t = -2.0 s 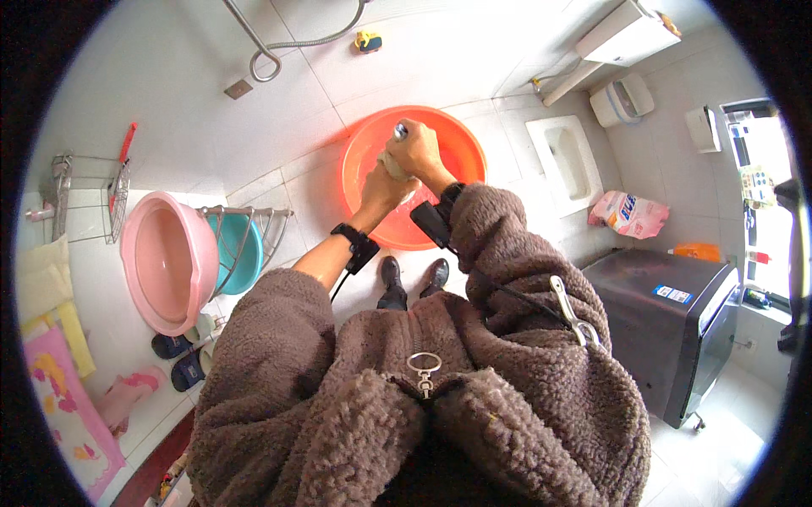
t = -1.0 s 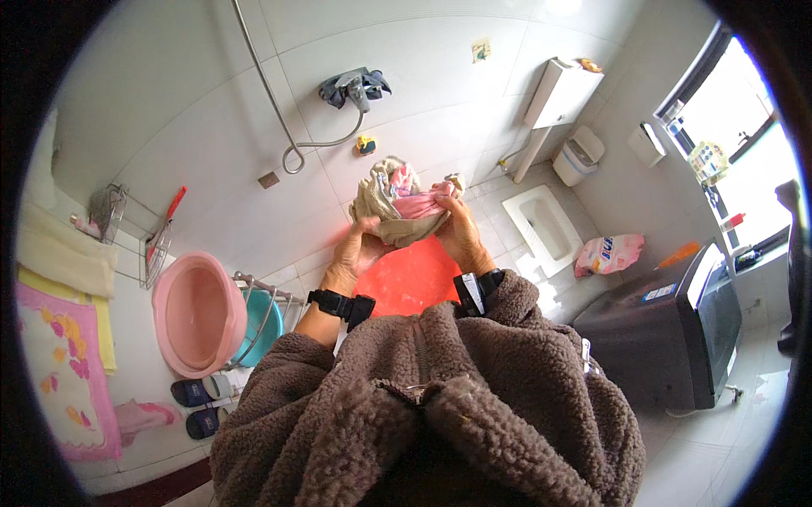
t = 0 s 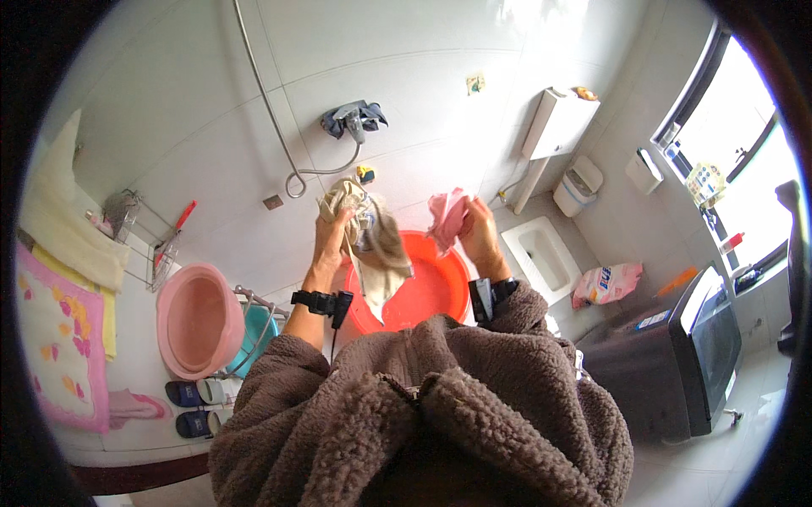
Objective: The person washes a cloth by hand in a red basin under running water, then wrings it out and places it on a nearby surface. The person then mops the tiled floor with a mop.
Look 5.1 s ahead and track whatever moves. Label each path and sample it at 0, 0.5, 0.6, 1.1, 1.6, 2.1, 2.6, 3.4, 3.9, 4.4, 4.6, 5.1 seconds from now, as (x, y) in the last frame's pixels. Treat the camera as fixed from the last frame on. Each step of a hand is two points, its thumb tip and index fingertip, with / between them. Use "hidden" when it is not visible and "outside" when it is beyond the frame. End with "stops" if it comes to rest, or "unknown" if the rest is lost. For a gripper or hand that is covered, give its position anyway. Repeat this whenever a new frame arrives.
beige towel: (370, 241) (413, 271) (429, 278) (422, 259) (411, 269) (405, 281) (398, 271) (388, 269) (374, 281) (397, 268) (412, 261) (433, 254)
pink cloth: (445, 218) (454, 219) (455, 223) (469, 237) (423, 239) (448, 245) (473, 240) (473, 239) (457, 268) (428, 300) (435, 292) (546, 251)
left hand: (350, 211)/(354, 200) (432, 240)/(428, 222) (442, 240)/(441, 231) (434, 226)/(433, 229) (415, 224)/(413, 227) (414, 241)/(411, 237) (404, 228)/(401, 228) (392, 221)/(390, 223) (368, 239)/(359, 227) (394, 269)/(388, 245) (382, 249)/(383, 242) (294, 230)/(297, 228)
right hand: (467, 197)/(456, 198) (478, 199)/(468, 195) (476, 203)/(468, 201) (495, 225)/(503, 224) (433, 245)/(429, 247) (468, 222)/(463, 227) (520, 206)/(519, 209) (516, 191)/(517, 193) (442, 230)/(444, 214) (416, 235)/(414, 244) (441, 217)/(438, 227) (553, 200)/(553, 206)

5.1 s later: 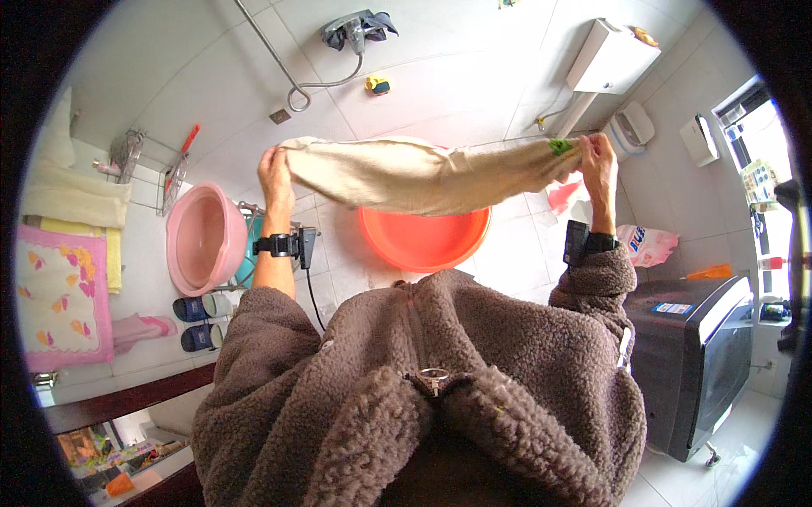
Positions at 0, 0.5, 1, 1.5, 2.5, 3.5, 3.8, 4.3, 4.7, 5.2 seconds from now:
beige towel: (425, 177) (383, 199) (255, 226) (233, 318) (224, 373) (223, 372) (231, 408) (230, 466) (210, 463) (172, 443)
pink cloth: (565, 195) (544, 228) (389, 210) (328, 300) (263, 336) (246, 334) (251, 374) (239, 447) (220, 444) (189, 429)
left hand: (280, 149)/(286, 146) (243, 161)/(249, 150) (223, 189)/(236, 186) (169, 304)/(173, 296) (258, 361)/(243, 355) (300, 443)/(298, 443) (284, 451)/(283, 451) (251, 474)/(252, 472) (250, 484)/(251, 483) (219, 476)/(218, 474)
right hand: (582, 137)/(581, 145) (548, 170)/(552, 170) (337, 245)/(322, 220) (283, 299)/(278, 283) (242, 362)/(246, 355) (238, 365)/(240, 363) (236, 391)/(237, 390) (221, 458)/(223, 456) (212, 460)/(216, 458) (179, 431)/(178, 428)

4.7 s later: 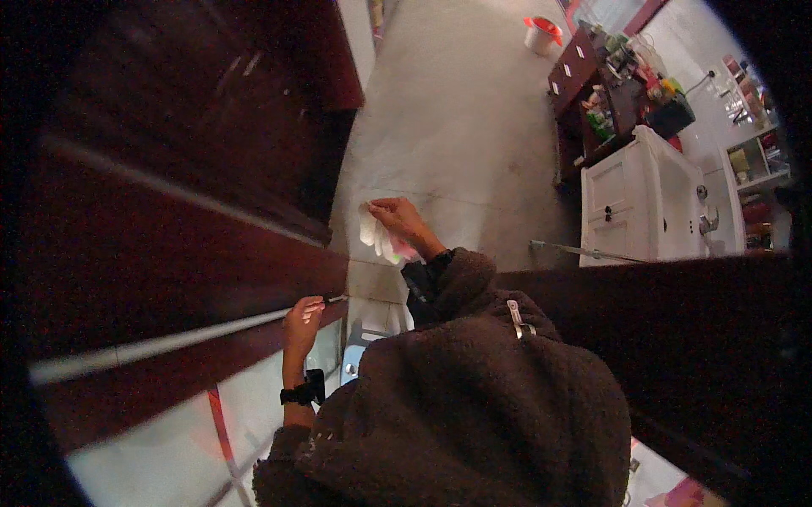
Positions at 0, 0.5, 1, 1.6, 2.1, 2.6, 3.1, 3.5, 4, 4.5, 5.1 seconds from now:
beige towel: (373, 229) (441, 143) (530, 117) (627, 213) (691, 269) (688, 280) stops
pink cloth: (401, 247) (449, 179) (515, 163) (604, 242) (612, 263) (608, 257) (646, 273) (655, 281) (658, 301) (647, 307) (647, 307)
left hand: (321, 308)/(320, 300) (334, 200)/(338, 192) (419, 108)/(427, 105) (626, 224)/(627, 228) (684, 320)/(680, 322) (668, 322)/(674, 326) (644, 281)/(642, 285) (669, 317)/(666, 315) (662, 330)/(665, 335) (657, 321)/(665, 323) (682, 334)/(683, 333)
right hand: (374, 209)/(374, 206) (452, 147)/(454, 134) (542, 130)/(557, 124) (634, 224)/(633, 229) (638, 291)/(640, 307) (631, 284)/(630, 287) (665, 296)/(669, 300) (645, 302)/(651, 318) (660, 291)/(680, 319) (642, 296)/(652, 310) (628, 294)/(636, 302)

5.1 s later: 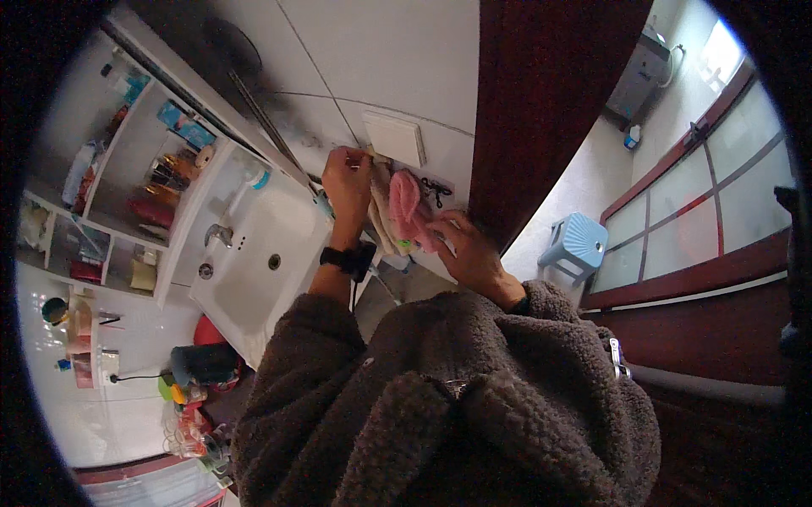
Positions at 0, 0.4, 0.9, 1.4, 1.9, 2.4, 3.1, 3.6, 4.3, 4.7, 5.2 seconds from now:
left hand: (364, 153)/(360, 153) (379, 184)/(378, 171) (360, 203)/(357, 196) (364, 180)/(349, 168) (337, 214)/(314, 202) (363, 248)/(358, 234) (429, 320)/(423, 321) (463, 272)/(459, 275) (493, 235)/(494, 240) (504, 207)/(508, 211) (510, 141)/(506, 143)
right hand: (438, 240)/(432, 227) (428, 245)/(422, 231) (435, 255)/(424, 242) (457, 275)/(445, 265) (546, 209)/(535, 202) (539, 205)/(532, 202) (613, 186)/(606, 186) (565, 124)/(560, 126) (570, 83)/(567, 85) (595, 78)/(594, 82) (563, 78)/(561, 83)

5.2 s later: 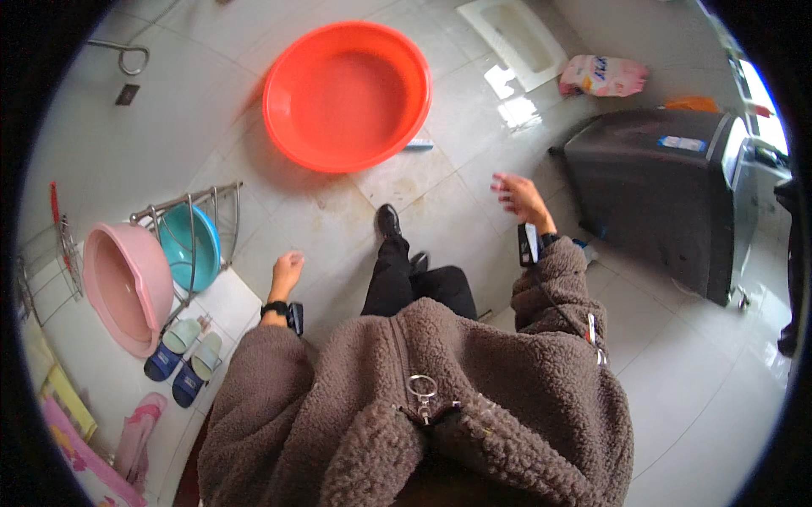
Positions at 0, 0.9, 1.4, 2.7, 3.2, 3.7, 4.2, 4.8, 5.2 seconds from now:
large red plastic basin: (346, 96) (346, 96) (346, 96) (383, 149) (362, 156) (326, 167) (319, 179) (309, 191) (300, 196)
light blue scrub brush: (417, 146) (420, 159) (375, 231) (327, 348) (330, 372) (322, 376) (323, 376) (320, 383) (344, 400)
left hand: (302, 260)/(300, 255) (369, 260)/(367, 261) (377, 230)/(375, 234) (330, 347)/(317, 350) (333, 369)/(318, 371) (325, 372)/(312, 372) (327, 372)/(316, 374) (322, 378)/(312, 381) (350, 395)/(339, 397)
right hand: (502, 176)/(493, 177) (424, 175)/(422, 171) (398, 175)/(397, 179) (427, 133)/(438, 130) (390, 143)/(397, 140) (349, 188)/(358, 181) (344, 209)/(355, 197) (346, 220)/(351, 206) (346, 222)/(349, 212)

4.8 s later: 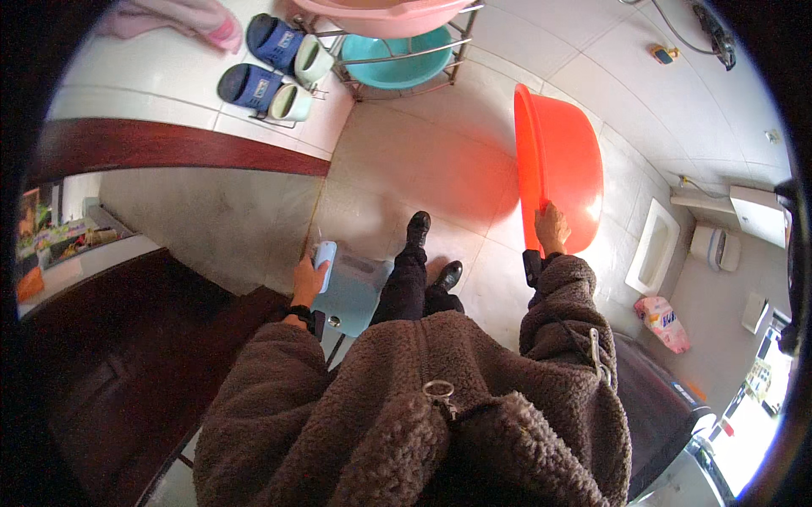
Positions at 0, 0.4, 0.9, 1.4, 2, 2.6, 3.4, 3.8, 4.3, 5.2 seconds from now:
large red plastic basin: (557, 171) (546, 163) (556, 144) (570, 109) (523, 20) (523, 39) hidden hidden hidden hidden
light blue scrub brush: (324, 265) (317, 301) (298, 279) (315, 231) (352, 193) (355, 235) (278, 347) (180, 308) (159, 182) (148, 88)
left hand: (326, 263)/(309, 253) (320, 304)/(303, 293) (303, 284)/(287, 277) (317, 234)/(293, 228) (357, 196)/(336, 191) (360, 236)/(344, 241) (280, 346)/(280, 352) (173, 309)/(178, 311) (203, 283)/(205, 285) (164, 255)/(170, 256)
right hand: (535, 211)/(545, 209) (529, 210)/(537, 209) (534, 192)/(541, 190) (566, 116)/(575, 119) (523, 33)/(530, 33) (507, 79)/(507, 61) (226, 248)/(218, 249) (176, 308)/(187, 308) (155, 183)/(163, 179) (146, 74)/(152, 82)

